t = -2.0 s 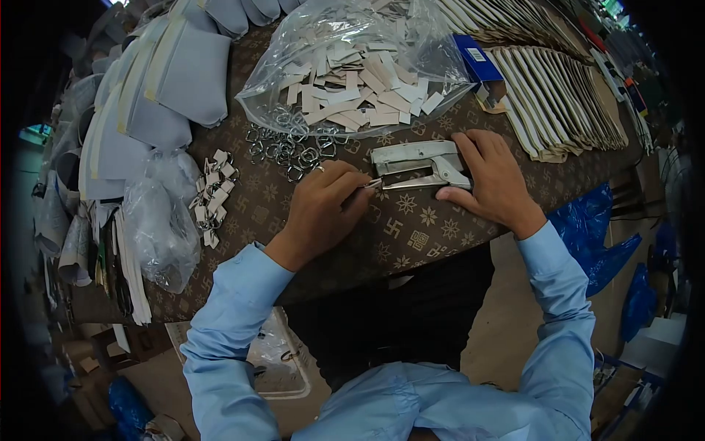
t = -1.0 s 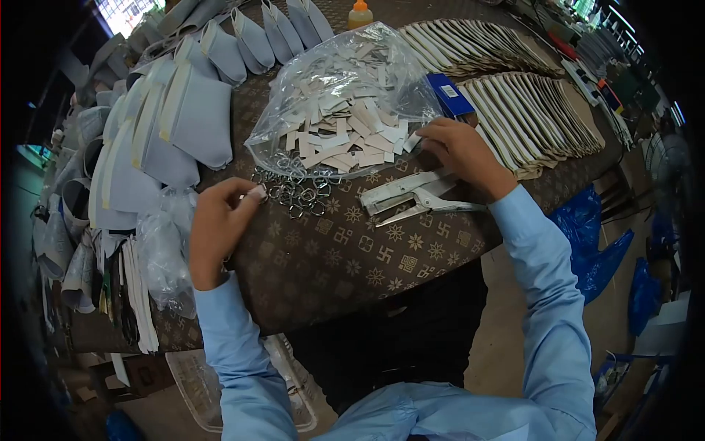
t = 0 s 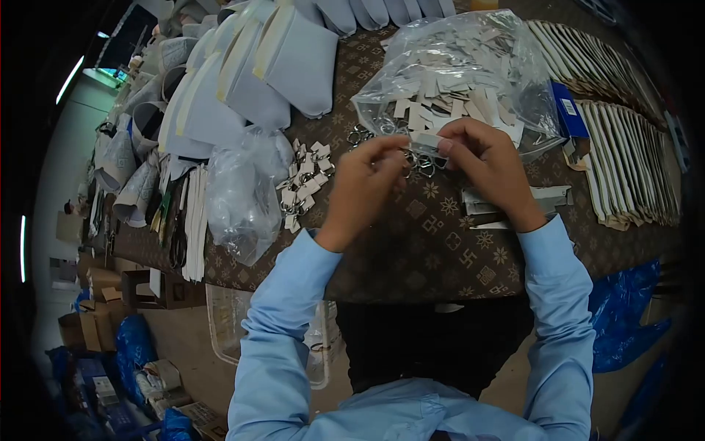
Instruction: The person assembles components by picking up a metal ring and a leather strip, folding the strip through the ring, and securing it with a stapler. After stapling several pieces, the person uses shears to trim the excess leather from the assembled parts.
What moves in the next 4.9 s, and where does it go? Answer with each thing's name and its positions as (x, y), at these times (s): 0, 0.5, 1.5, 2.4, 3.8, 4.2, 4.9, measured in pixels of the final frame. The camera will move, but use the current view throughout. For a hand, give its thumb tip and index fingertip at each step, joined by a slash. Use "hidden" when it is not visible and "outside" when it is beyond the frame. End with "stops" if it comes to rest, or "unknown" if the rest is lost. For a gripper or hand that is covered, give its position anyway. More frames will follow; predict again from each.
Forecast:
small pale leather strip: (426, 141) (423, 162) (425, 176) (425, 171) (432, 178) (436, 194) (464, 213)
silver metal ring: (404, 150) (410, 160) (428, 173) (416, 172) (422, 177) (424, 193) (454, 216)
left hand: (402, 156)/(408, 151) (399, 151)/(411, 150) (417, 170)/(420, 166) (421, 180)/(421, 169) (424, 186)/(422, 171) (428, 197)/(425, 187) (455, 220)/(452, 213)
right hand: (445, 144)/(443, 142) (436, 161)/(432, 161) (427, 183)/(434, 171) (438, 178)/(432, 147) (442, 187)/(448, 185) (474, 203)/(475, 182) (505, 237)/(535, 188)

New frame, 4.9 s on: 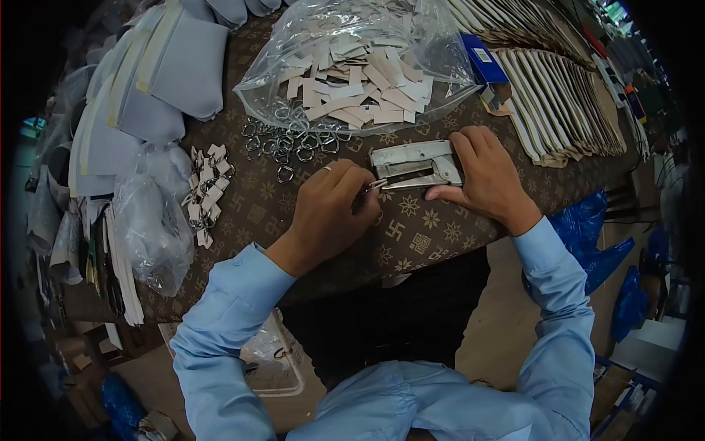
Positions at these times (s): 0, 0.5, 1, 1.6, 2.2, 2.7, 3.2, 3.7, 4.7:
small pale leather strip: (379, 183) (378, 184) (377, 193) (214, 156) hidden hidden hidden hidden hidden
silver metal ring: (368, 189) (369, 188) (368, 195) (204, 162) hidden hidden hidden hidden hidden
small pale leather strip: hidden hidden hidden hidden (358, 81) (325, 125) (316, 136) (316, 138) (321, 172)
silver metal ring: hidden hidden hidden hidden hidden (290, 167) (293, 138) (305, 137) (312, 167)
left hand: (371, 193)/(365, 186) (369, 192)/(366, 185) (370, 200)/(366, 195) (207, 162)/(208, 159) (289, 170)/(278, 154) (290, 175)/(281, 169) (278, 138)/(290, 130) (299, 138)/(303, 121) (314, 168)/(325, 151)
right hand: (432, 198)/(456, 141) (432, 197)/(458, 143) (431, 206)/(467, 159) (348, 109)/(345, 98) (359, 70)/(358, 68) (331, 120)/(335, 119) (327, 130)/(333, 131) (323, 132)/(327, 140) (321, 162)/(314, 135)

